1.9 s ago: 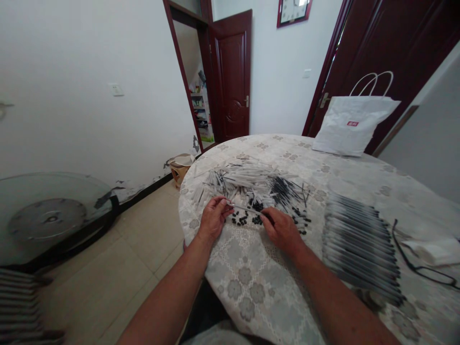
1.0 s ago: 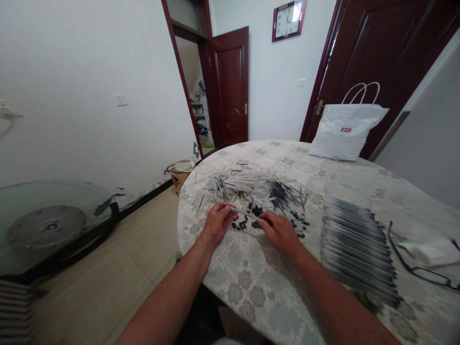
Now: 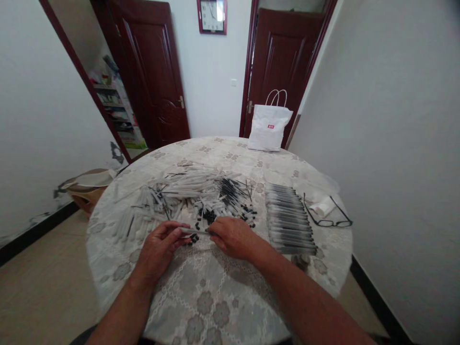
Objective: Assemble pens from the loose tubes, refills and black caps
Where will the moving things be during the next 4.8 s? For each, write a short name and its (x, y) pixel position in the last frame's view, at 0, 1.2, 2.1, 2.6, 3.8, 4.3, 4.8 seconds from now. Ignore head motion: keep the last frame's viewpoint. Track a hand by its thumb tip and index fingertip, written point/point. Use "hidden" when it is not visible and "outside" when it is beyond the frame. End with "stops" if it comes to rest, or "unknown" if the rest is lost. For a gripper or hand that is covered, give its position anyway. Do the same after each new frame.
translucent pen with black tip: (197, 231) (281, 189) hidden hidden hidden hidden hidden
translucent pen tube: hidden hidden hidden (166, 213) (151, 214) (149, 215) (169, 221)
left hand: (183, 229)/(183, 228) (166, 210)/(169, 209) (167, 214)/(170, 213) (175, 212)/(180, 216) (150, 210)/(151, 214) (153, 210)/(155, 214) (172, 215)/(172, 220)
right hand: (211, 240)/(211, 236) (290, 194)/(285, 192) (197, 198)/(200, 197) (190, 220)/(188, 217) (210, 211)/(207, 210) (206, 215)/(204, 214) (188, 227)/(189, 223)

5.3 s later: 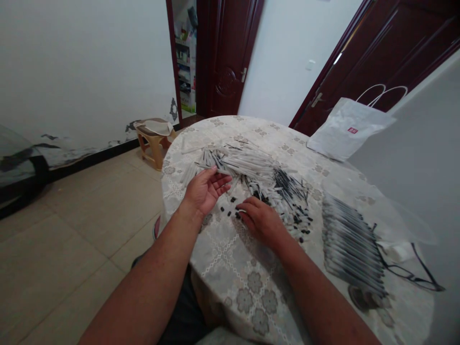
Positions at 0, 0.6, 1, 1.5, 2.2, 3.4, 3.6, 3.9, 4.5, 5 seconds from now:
translucent pen tube: (216, 173) (222, 178) (233, 185) (235, 186) (236, 186) (236, 188) stops
small black cap: hidden (245, 201) (251, 193) (252, 192) (252, 194) stops
left hand: (218, 168)/(219, 170) (225, 173)/(222, 176) (238, 180)/(234, 182) (242, 183)/(239, 185) (245, 185)/(241, 187) stops
right hand: (241, 213)/(235, 209) (244, 205)/(242, 204) (257, 195)/(256, 191) (254, 196)/(254, 193) (256, 195)/(254, 195) (256, 200)/(256, 195) (259, 198)/(255, 211) (256, 199)/(255, 199) (259, 198)/(254, 206) (256, 201)/(254, 200)

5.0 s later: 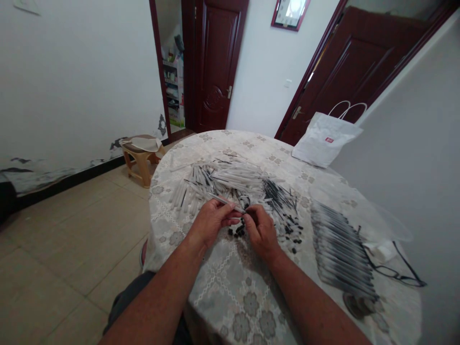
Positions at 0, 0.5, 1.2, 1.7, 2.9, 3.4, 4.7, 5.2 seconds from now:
translucent pen tube: (230, 205) (231, 206) (228, 204) (255, 203) (285, 207) (277, 209) (260, 213) (257, 214)
left hand: (236, 205)/(233, 207) (237, 205)/(233, 207) (231, 201)/(229, 204) (209, 225)/(217, 222) (229, 210)/(227, 214) (235, 202)/(236, 200) (234, 199)/(232, 193) (229, 195)/(229, 194)
right hand: (247, 216)/(245, 216) (247, 214)/(244, 223) (244, 216)/(241, 212) (269, 216)/(267, 211) (297, 220)/(295, 215) (290, 225)/(287, 219) (274, 230)/(271, 225) (273, 232)/(270, 226)

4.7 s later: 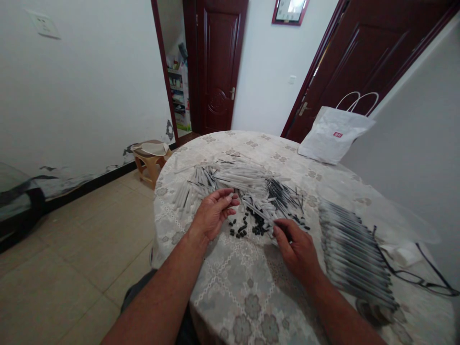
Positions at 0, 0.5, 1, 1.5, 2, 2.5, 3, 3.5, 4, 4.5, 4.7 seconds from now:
translucent pen tube: (261, 213) (258, 214) (253, 215) (252, 215) (253, 216) (264, 227) (343, 206) (340, 207) hidden hidden hidden
translucent pen lid: (232, 196) (228, 197) (233, 200) (237, 204) (239, 206) hidden hidden hidden hidden hidden hidden
left hand: (233, 199)/(232, 193) (228, 195)/(229, 193) (235, 200)/(231, 200) (239, 202)/(242, 201) (241, 203)/(244, 205) (258, 224)/(260, 218) (226, 195)/(224, 193) (215, 189)/(214, 187) (208, 184)/(209, 183) (205, 184)/(207, 183) (212, 187)/(213, 185)
right hand: (276, 230)/(273, 225) (275, 232)/(272, 226) (272, 232)/(269, 227) (270, 234)/(265, 226) (270, 231)/(266, 235) (273, 235)/(270, 234) (356, 212)/(351, 211) (352, 215)/(343, 213) (270, 200)/(271, 198) (243, 191)/(247, 191) (243, 191)/(247, 191)

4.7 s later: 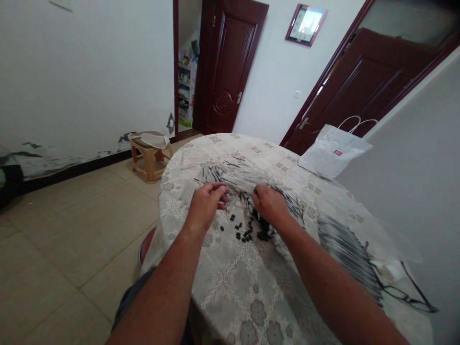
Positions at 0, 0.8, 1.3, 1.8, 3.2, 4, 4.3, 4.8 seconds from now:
left hand: (228, 188)/(227, 186) (222, 184)/(225, 185) (222, 183)/(222, 188) (228, 187)/(228, 192) (233, 196)/(225, 184) (230, 196)/(222, 183) stops
right hand: (253, 195)/(256, 196) (236, 226)/(234, 224) (230, 233)/(229, 232) (254, 218)/(250, 215) (250, 232)/(243, 228) (247, 231)/(242, 229) (247, 230)/(244, 227) (264, 215)/(261, 213)

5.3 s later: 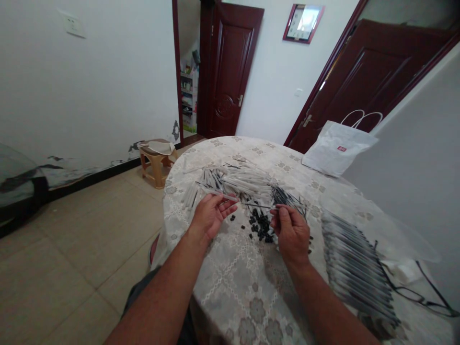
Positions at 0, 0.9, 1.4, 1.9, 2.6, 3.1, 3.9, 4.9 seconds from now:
translucent pen tube: (224, 196) (236, 203) (229, 199) (226, 197) (238, 203) (239, 206) (242, 208) (244, 207)
small black cap: hidden hidden hidden (248, 217) (256, 212) (254, 212) (256, 215) (260, 216)
left hand: (226, 195)/(222, 196) (240, 201)/(236, 202) (232, 197)/(231, 199) (228, 194)/(224, 197) (242, 201)/(238, 201) (244, 203)/(239, 203) (246, 203)/(242, 205) (248, 205)/(244, 207)
right hand: (283, 209)/(277, 207) (258, 220)/(251, 211) (251, 220)/(249, 214) (249, 220)/(248, 217) (257, 215)/(258, 212) (257, 215)/(257, 212) (259, 218)/(259, 215) (262, 218)/(258, 226)

